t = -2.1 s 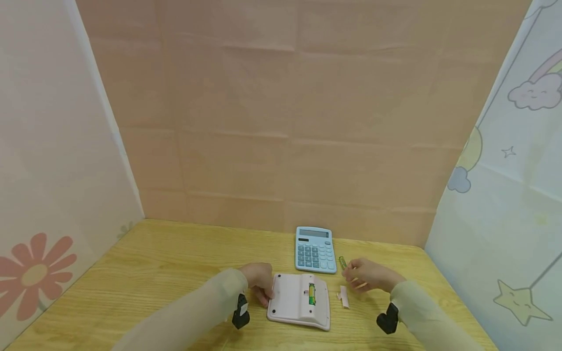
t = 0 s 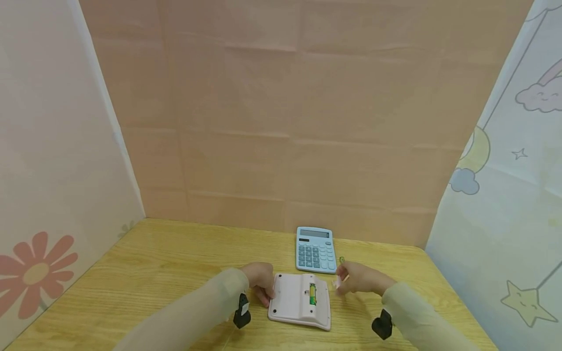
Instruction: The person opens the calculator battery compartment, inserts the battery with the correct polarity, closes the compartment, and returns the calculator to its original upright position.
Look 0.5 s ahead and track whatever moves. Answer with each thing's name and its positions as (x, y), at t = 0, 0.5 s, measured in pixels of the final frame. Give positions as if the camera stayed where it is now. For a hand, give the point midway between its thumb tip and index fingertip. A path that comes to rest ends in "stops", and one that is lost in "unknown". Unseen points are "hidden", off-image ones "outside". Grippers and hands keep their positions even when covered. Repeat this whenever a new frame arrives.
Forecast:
small pink battery cover: (338, 283) (323, 284)
right hand: (343, 289) (327, 289)

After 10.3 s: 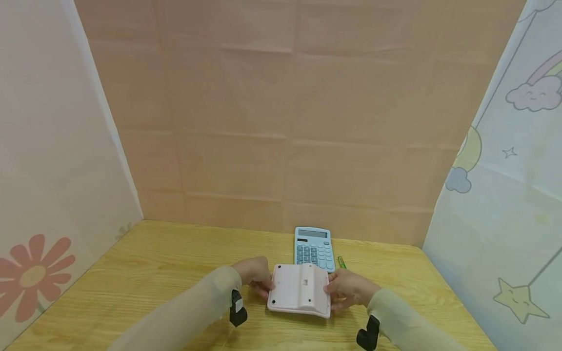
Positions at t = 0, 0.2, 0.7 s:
right hand: (330, 291) (331, 288) (332, 279)

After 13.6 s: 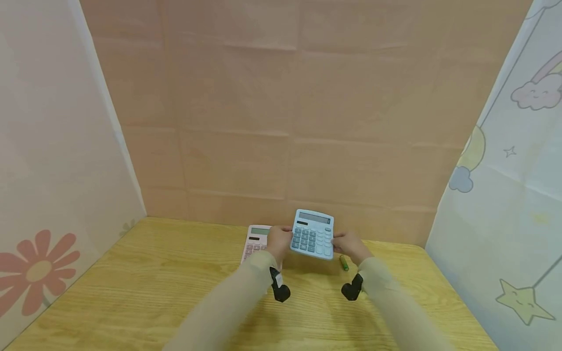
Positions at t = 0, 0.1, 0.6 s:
blue calculator: (313, 234) (311, 233) (310, 246)
left hand: (296, 234) (295, 234) (292, 250)

